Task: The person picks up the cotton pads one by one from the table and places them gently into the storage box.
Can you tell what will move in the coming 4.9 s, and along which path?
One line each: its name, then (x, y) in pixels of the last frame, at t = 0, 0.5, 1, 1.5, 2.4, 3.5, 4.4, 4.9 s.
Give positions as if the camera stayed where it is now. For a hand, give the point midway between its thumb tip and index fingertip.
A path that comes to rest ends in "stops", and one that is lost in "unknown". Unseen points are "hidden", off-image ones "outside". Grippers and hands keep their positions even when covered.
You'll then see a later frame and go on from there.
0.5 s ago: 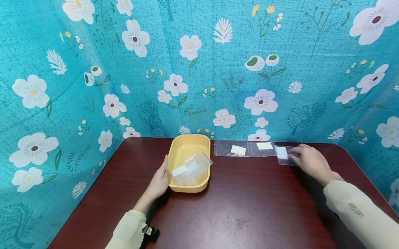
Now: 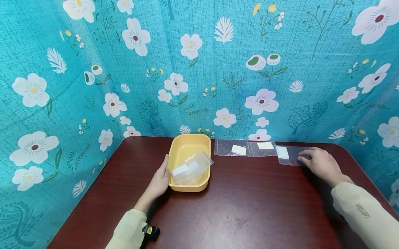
cotton pad in clear zip bag: (297, 156) (296, 156) (295, 155) (294, 155) (295, 155) (296, 155) (293, 149) (279, 149)
right hand: (303, 158) (302, 159) (300, 159) (300, 161) (301, 161) (305, 159) (304, 152) (291, 150)

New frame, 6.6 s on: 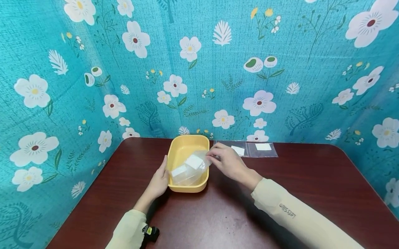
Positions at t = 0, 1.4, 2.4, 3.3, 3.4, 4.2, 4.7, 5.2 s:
cotton pad in clear zip bag: (198, 163) (190, 165) (189, 167) (192, 165) stops
right hand: (210, 158) (199, 161) (198, 161) (241, 155) (248, 154) (270, 154) (268, 154) (266, 155)

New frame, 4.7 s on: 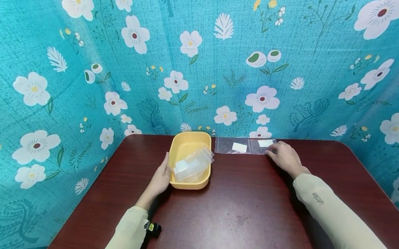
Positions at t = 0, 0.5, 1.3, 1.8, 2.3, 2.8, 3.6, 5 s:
cotton pad in clear zip bag: (263, 147) (263, 146) (262, 149) (262, 149) (263, 149) (264, 150) (262, 154) (248, 164)
right hand: (271, 151) (269, 152) (270, 155) (271, 155) (273, 155) (273, 156) (271, 160) (261, 170)

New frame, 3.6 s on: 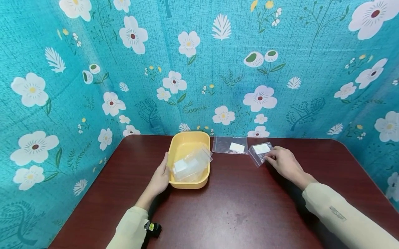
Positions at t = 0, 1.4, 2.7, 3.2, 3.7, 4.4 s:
cotton pad in clear zip bag: (261, 153) (247, 162) (202, 156) (192, 158) (188, 158) (188, 162)
right hand: (269, 159) (259, 169) (215, 160) (202, 159) (198, 158) (198, 158)

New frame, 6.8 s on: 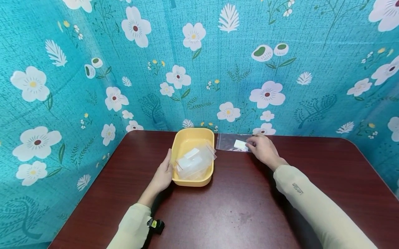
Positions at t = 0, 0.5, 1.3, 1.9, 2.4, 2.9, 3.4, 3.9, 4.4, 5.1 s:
cotton pad in larger clear zip bag: (234, 142) (233, 142) (235, 142) (235, 142) (236, 142) (236, 143) (237, 151) (238, 158) (235, 159) (215, 156)
right hand: (250, 144) (245, 142) (247, 144) (247, 144) (248, 145) (248, 147) (250, 155) (254, 163) (250, 165) (231, 159)

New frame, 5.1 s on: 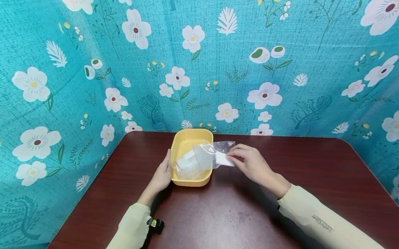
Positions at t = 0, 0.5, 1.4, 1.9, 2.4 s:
cotton pad in larger clear zip bag: (214, 155) (193, 156) (189, 162) stops
right hand: (230, 158) (209, 154) (204, 156) stops

